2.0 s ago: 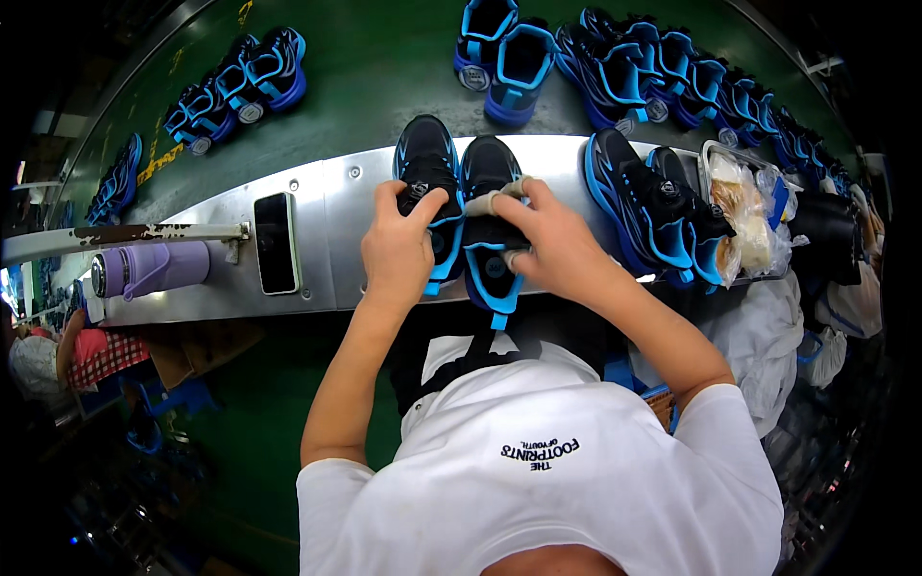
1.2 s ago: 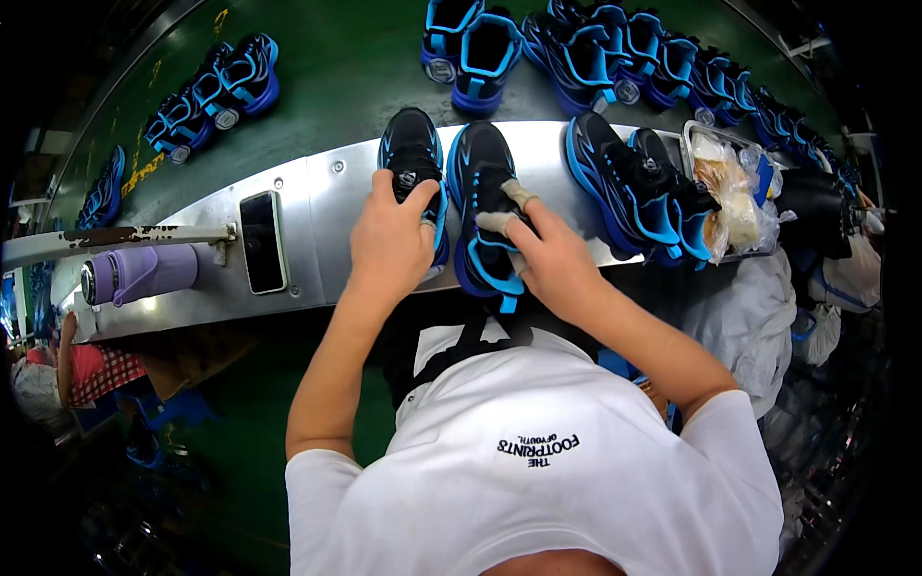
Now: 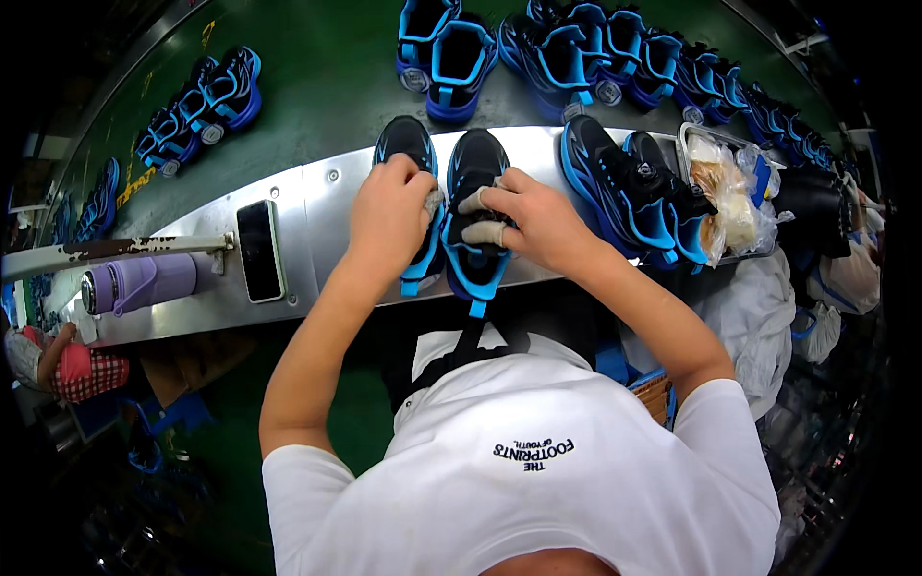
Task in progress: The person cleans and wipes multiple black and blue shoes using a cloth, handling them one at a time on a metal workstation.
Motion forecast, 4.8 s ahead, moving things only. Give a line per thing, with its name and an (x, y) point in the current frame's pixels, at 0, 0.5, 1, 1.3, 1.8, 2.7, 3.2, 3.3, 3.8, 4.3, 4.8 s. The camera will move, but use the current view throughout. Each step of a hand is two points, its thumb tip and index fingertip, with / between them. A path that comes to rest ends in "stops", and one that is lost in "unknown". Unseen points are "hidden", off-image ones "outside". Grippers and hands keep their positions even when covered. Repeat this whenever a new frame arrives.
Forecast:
black and blue sneaker: (409, 194) (412, 194) (414, 192) (412, 191) (413, 186) (413, 186) (413, 186) (413, 186) (415, 209) stops
black and blue sneaker: (478, 216) (481, 215) (482, 217) (478, 216) (477, 209) (479, 213) (481, 216) (258, 80) stops
left hand: (417, 206)/(430, 184) (416, 210)/(432, 175) (407, 206)/(417, 163) (407, 208)/(417, 168) (472, 270)/(484, 271) (475, 257)/(488, 251) (465, 266)/(476, 271) (417, 198)/(417, 177) (415, 207)/(424, 174) (422, 208)/(423, 167) (424, 206)/(434, 182)
right hand: (480, 230)/(469, 201) (479, 235)/(471, 206) (484, 247)/(473, 218) (480, 244)/(472, 217) (486, 246)/(470, 219) (485, 246)/(476, 212) (479, 214)/(470, 189) (454, 162)/(457, 143) (383, 145)/(380, 123) (385, 144)/(378, 125) (386, 143)/(384, 130)

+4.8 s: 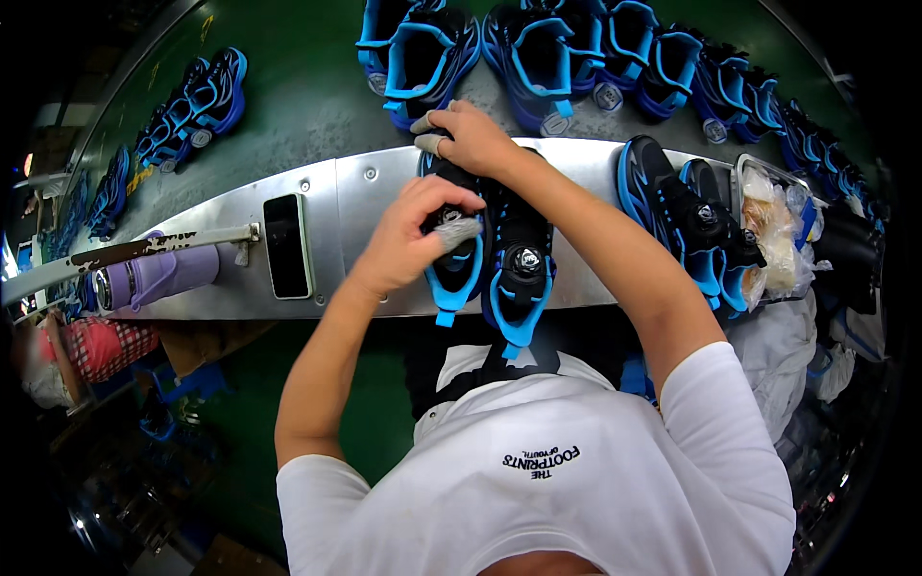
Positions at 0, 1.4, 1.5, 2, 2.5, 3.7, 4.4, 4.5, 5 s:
black and blue sneaker: (452, 230) (221, 92) stops
black and blue sneaker: (380, 40) (380, 40) (370, 16) (424, 210) (456, 242) (463, 223) (472, 247) (472, 247) (464, 237)
black and blue sneaker: (429, 66) (383, 57) (372, 54) (498, 207) (525, 252) (537, 241) (575, 273) (578, 284) (575, 268)
left hand: (461, 234)/(474, 207) (359, 58)/(360, 35) (357, 71)/(361, 53) (440, 310)/(440, 287) (449, 237)/(464, 205) (510, 291)/(494, 237) (505, 275)/(491, 217) (476, 243)/(480, 222) (472, 252)/(487, 239)
right hand: (419, 148)/(416, 131) (399, 82)/(405, 63) (389, 98)/(388, 77) (518, 304)/(478, 266) (551, 244)/(534, 206) (556, 261)/(542, 230) (566, 297)/(560, 245) (576, 255)/(563, 231) (563, 264)/(558, 235)

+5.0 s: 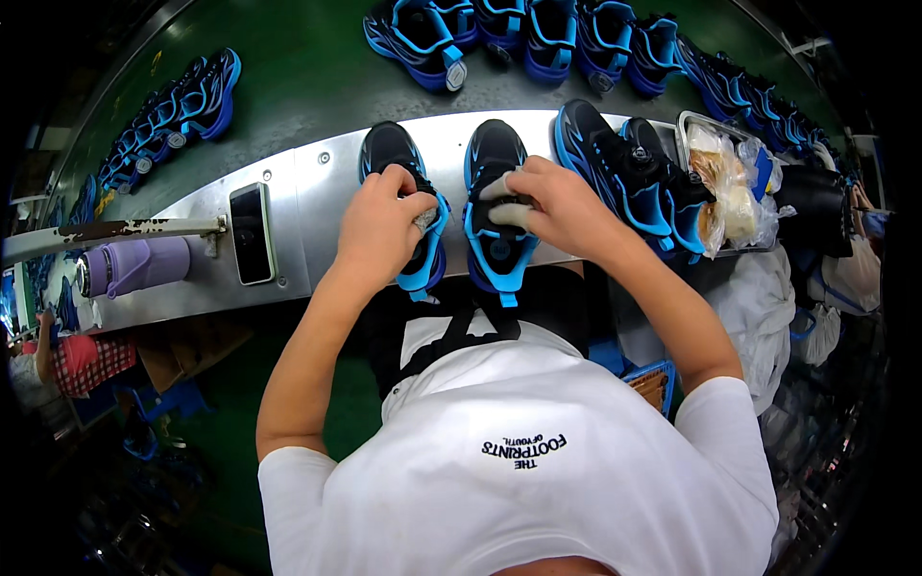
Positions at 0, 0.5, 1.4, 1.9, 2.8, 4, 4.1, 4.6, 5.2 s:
black and blue sneaker: (402, 206) (412, 210) (417, 217) (418, 219) (424, 212) stops
left hand: (412, 222)/(426, 209) (414, 216)/(430, 194) (411, 236)/(431, 208) (418, 238)/(423, 203) (503, 262)/(516, 256) (502, 272)/(517, 253) (494, 276)/(509, 259) (495, 226)/(469, 218) (489, 282)/(502, 278)
right hand: (500, 222)/(492, 195) (507, 222)/(494, 210) (505, 236)/(486, 208) (501, 230)/(491, 204) (505, 238)/(491, 211) (500, 238)/(479, 219) (488, 235)/(479, 210) (481, 260)/(478, 174) (512, 241)/(480, 199)

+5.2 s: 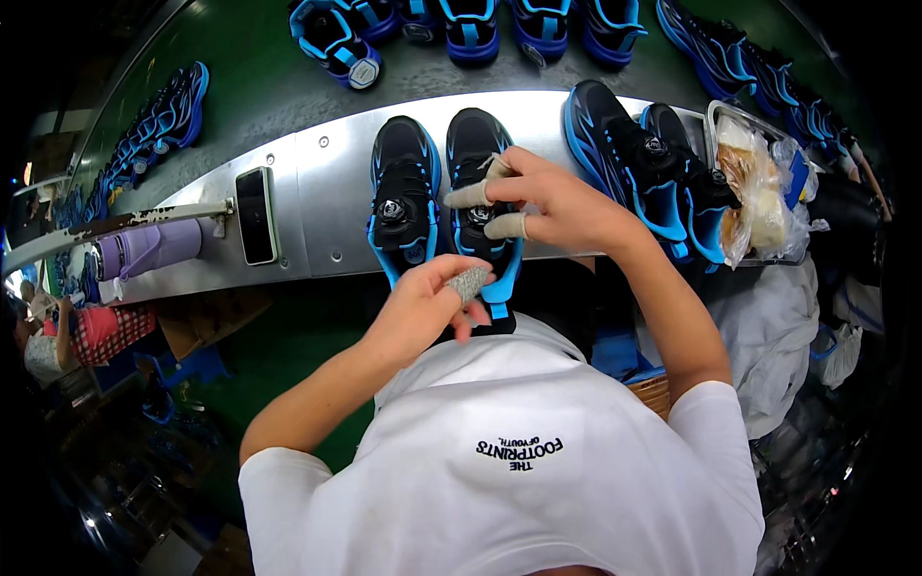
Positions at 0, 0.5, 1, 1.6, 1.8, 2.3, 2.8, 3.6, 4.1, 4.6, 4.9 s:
black and blue sneaker: (405, 202) (405, 202) (424, 223) (422, 227) (421, 220) (400, 204) (172, 149) (193, 118) stops
black and blue sneaker: (483, 202) (480, 202) (487, 213) (487, 213) (487, 213) (475, 193) (237, 109) (218, 81) stops
black and blue sneaker: (334, 43) (334, 43) (334, 43) (334, 43) (334, 43) (334, 43) (334, 43) (252, 37) (398, 179) (387, 199) (395, 193)
black and blue sneaker: (372, 17) (372, 17) (372, 17) (372, 17) (372, 17) (372, 17) (372, 17) (304, 1) (490, 159) (473, 170) (472, 170)
left hand: (472, 279)/(489, 274) (466, 265)/(467, 254) (419, 232)/(420, 187) (412, 240)/(430, 201) (392, 233)/(391, 200) (491, 294)/(498, 262) (204, 133)/(219, 143) (321, 73)/(325, 61) (413, 283)/(425, 262) (409, 206)/(418, 173) (410, 234)/(432, 200)
right hand: (498, 237)/(464, 191) (485, 214)/(482, 179) (372, 146)/(366, 117) (371, 145)/(366, 118) (376, 138)/(370, 115) (418, 242)/(406, 219) (371, 41)/(394, 7) (328, 47)/(307, 26) (507, 274)/(485, 252) (505, 154)/(475, 120) (487, 187)/(464, 137)

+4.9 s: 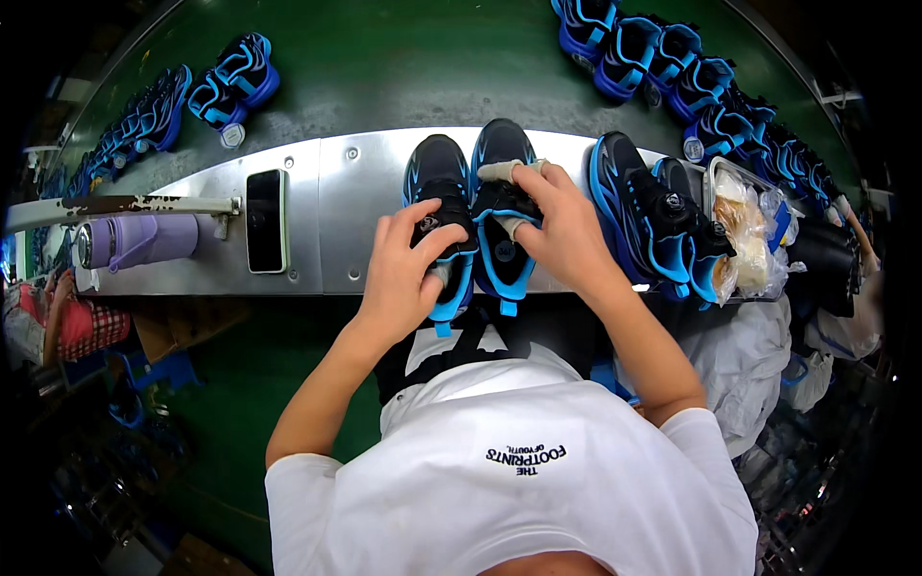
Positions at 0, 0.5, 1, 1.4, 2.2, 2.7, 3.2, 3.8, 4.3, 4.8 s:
black and blue sneaker: (439, 223) (441, 223) (443, 213) (440, 206) (456, 224) (455, 226) (456, 227) (459, 213) (474, 229) (474, 229)
black and blue sneaker: (506, 209) (505, 206) (507, 202) (520, 210) (521, 208) (519, 205) (522, 206) (526, 208) stops
left hand: (435, 266)/(464, 233) (436, 264)/(461, 241) (500, 275)/(481, 228) (482, 257)/(476, 217) (434, 256)/(469, 235) (436, 250)/(460, 236) (463, 270)/(473, 242) (486, 263)/(480, 213) (508, 259)/(546, 236) (436, 219)/(454, 195)
right hand: (516, 226)/(502, 174) (491, 246)/(484, 200) (510, 216)/(497, 183) (543, 233)/(523, 202) (522, 247)/(501, 218) (474, 272)/(491, 214) (506, 266)/(504, 204) (534, 248)/(541, 173) (555, 256)/(580, 193) (521, 225)/(504, 198)

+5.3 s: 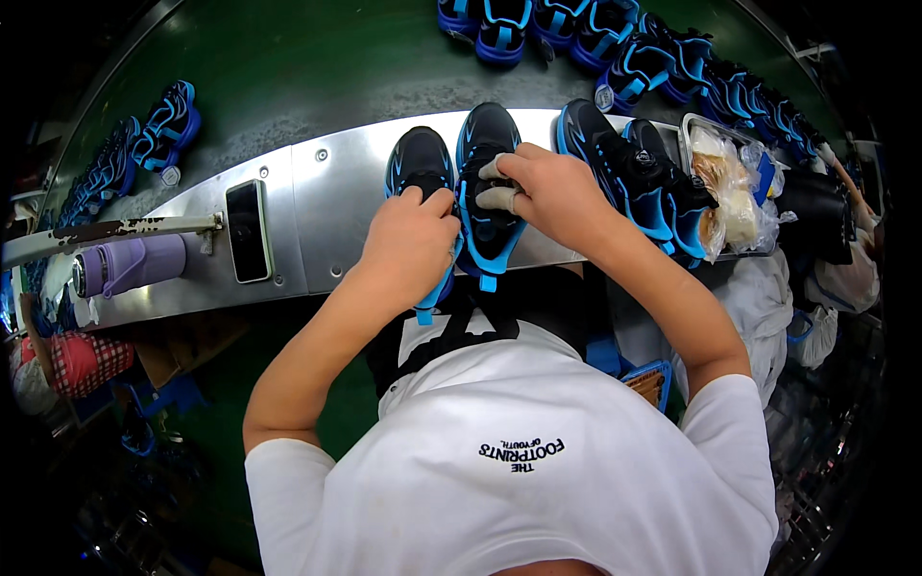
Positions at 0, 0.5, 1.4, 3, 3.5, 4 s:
left hand: (433, 249)/(450, 236) (439, 226)/(446, 195) (507, 231)/(516, 223) (503, 235)/(515, 226) unknown
right hand: (495, 199)/(491, 179) (500, 212)/(488, 186) (509, 211)/(488, 185) (488, 223)/(471, 192) (439, 238)/(405, 216) (424, 256)/(406, 230)

